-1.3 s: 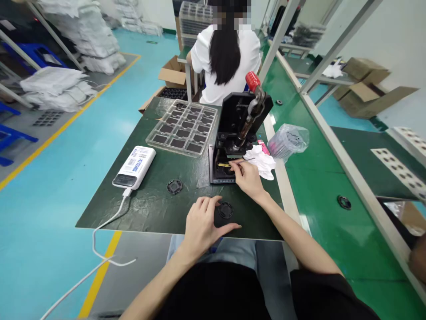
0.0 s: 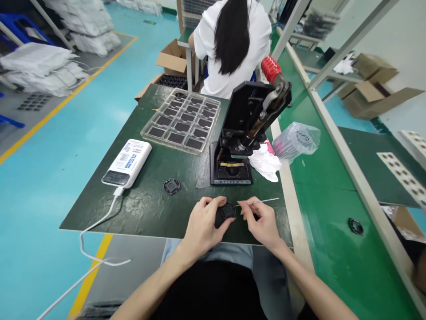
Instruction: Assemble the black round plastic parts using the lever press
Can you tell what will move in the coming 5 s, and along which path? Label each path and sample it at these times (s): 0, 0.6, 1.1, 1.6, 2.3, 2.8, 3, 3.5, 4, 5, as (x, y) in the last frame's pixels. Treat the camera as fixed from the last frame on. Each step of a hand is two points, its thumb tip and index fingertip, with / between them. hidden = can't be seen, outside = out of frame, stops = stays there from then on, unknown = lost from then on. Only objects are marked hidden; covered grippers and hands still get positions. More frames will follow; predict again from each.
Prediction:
thin metal pick tool: (257, 202) (253, 203) (253, 204) (239, 201) (268, 214) (271, 245) (272, 252) (253, 207) stops
left hand: (228, 218)/(226, 202) (229, 218)/(226, 202) (229, 218)/(226, 201) (227, 217)/(226, 201) (231, 219)/(225, 198) (255, 251)/(265, 237) (257, 256)/(261, 259) (225, 219)/(230, 194) (227, 218)/(228, 196) (228, 219)/(229, 198)
right hand: (240, 203)/(238, 209) (238, 203)/(234, 207) (238, 204)/(233, 208) (232, 205)/(230, 211) (278, 224)/(268, 219) (280, 254)/(274, 250) (270, 257)/(264, 251) (246, 205)/(241, 209) stops

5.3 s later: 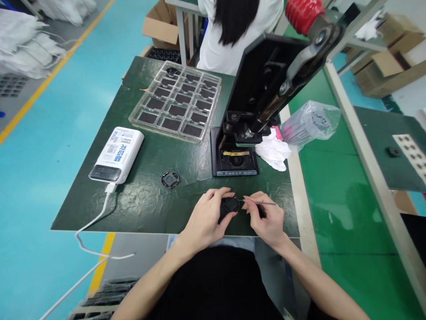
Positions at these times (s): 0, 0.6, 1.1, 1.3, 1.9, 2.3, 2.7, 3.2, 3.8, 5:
thin metal pick tool: (258, 203) (239, 201) (259, 193) (271, 184) (275, 172) (262, 193) (249, 215) (305, 228) hidden hidden
black round plastic part: (231, 205) (227, 208) (232, 204) (228, 204) (231, 186) (234, 172) (237, 160) (238, 158) (238, 158) (231, 161)
press lever with red handle: (314, 21) (314, 21) (314, 21) (314, 21) (314, 21) (314, 21) (314, 21) (314, 21) (373, 33) (316, 3)
right hand: (249, 200)/(245, 204) (236, 202)/(234, 209) (245, 194)/(244, 200) (274, 181)/(264, 190) (259, 171)/(261, 172) (284, 187)/(270, 180) (251, 210)/(247, 213) (300, 207)/(287, 215) unknown

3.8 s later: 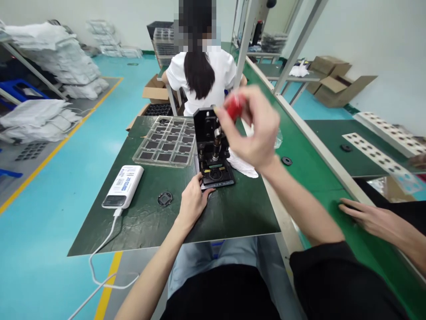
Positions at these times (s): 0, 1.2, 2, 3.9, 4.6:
black round plastic part: (216, 173) (211, 177) (354, 146) hidden hidden
press lever with red handle: (231, 111) (217, 102) stops
left hand: (210, 188)/(204, 175) (207, 189)/(203, 173) (212, 186)/(204, 168) (224, 213)/(221, 205) (228, 226)/(225, 205)
right hand: (210, 112)/(218, 115) (204, 173)/(218, 171) (344, 148)/(353, 148) (260, 192)/(252, 190) (217, 165)/(217, 174)

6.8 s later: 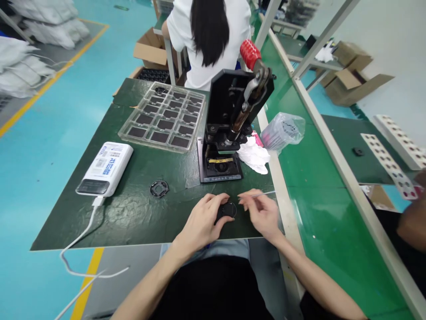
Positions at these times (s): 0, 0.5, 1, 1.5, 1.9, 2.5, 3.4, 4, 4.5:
thin metal pick tool: (257, 196) (248, 199) (237, 200) (235, 200) (233, 202) (236, 197) hidden hidden (292, 185)
black round plastic part: (228, 210) (228, 210) (227, 210) (227, 210) (225, 211) (225, 211) (223, 166) stops
press lever with red handle: (255, 62) (255, 62) (255, 62) (255, 62) (255, 62) (255, 62) (255, 62) (291, 22) (266, 131)
left hand: (230, 216)/(230, 200) (232, 218)/(229, 200) (232, 217)/(226, 192) (231, 217)/(227, 191) (230, 217)/(227, 193) (229, 216)/(225, 196) (224, 172)/(216, 160) (222, 174)/(204, 167) (222, 174)/(203, 170)
right hand: (246, 195)/(241, 199) (253, 199)/(244, 192) (245, 203)/(232, 197) (243, 205)/(231, 198) (236, 205)/(239, 189) (237, 198)/(235, 202) (279, 190)/(265, 196) (283, 9)/outside (262, 132)/(272, 117)

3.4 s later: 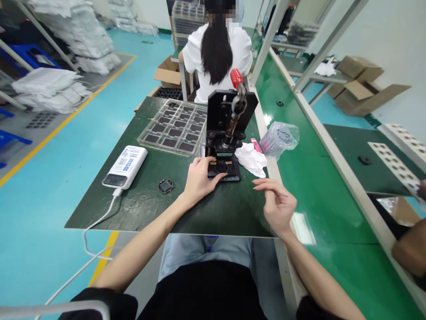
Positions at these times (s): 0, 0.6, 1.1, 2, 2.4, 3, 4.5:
thin metal pick tool: hidden hidden (262, 173) (227, 165) (226, 163) hidden (226, 161)
black round plastic part: (222, 168) (221, 169) (221, 169) (222, 169) (226, 166) (365, 166) (330, 168)
black round plastic part: (173, 105) (173, 105) (173, 105) (168, 103) (170, 99) (171, 88) (214, 210)
press lever with red handle: (239, 84) (251, 63) (244, 134) (238, 85) stops
left hand: (223, 174)/(216, 163) (221, 176)/(205, 169) (221, 176)/(204, 171) (174, 108)/(170, 105) (180, 97)/(171, 99) (185, 88)/(178, 88) (220, 217)/(220, 201)
right hand: (268, 188)/(256, 193) (243, 60)/(239, 51) (240, 134)/(245, 123) (213, 168)/(227, 167) (218, 169)/(229, 167) (364, 151)/(374, 172) (221, 161)/(218, 163)

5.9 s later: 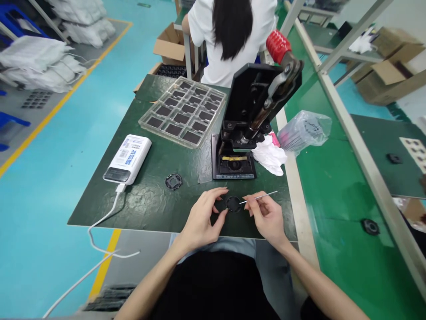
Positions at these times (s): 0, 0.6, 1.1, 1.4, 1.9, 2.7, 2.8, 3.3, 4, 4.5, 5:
thin metal pick tool: (258, 197) (245, 194) (239, 202) (261, 189) (257, 196) (243, 195) (244, 196) (250, 190) (245, 193) (244, 195) (239, 198)
black round plastic part: (233, 204) (227, 207) (225, 210) (233, 205) (235, 206) (233, 207) (234, 206) (235, 205) (234, 207) (233, 208) (230, 210)
left hand: (224, 211)/(229, 194) (231, 213)/(229, 198) (228, 211)/(228, 199) (231, 212)/(226, 204) (239, 215)/(231, 194) (236, 215)/(233, 196) (236, 215)/(233, 196) (236, 215)/(232, 196) (236, 214)/(232, 197) (235, 213)/(232, 197) (232, 214)/(231, 201)
right hand: (249, 196)/(247, 203) (235, 196)/(236, 203) (232, 200)/(231, 207) (249, 191)/(243, 194) (258, 197)/(250, 190) (247, 199)/(239, 193) (245, 199)/(246, 189) (243, 194)/(244, 201) (241, 195)/(242, 202) (240, 196)/(240, 203) (240, 196)/(237, 204)

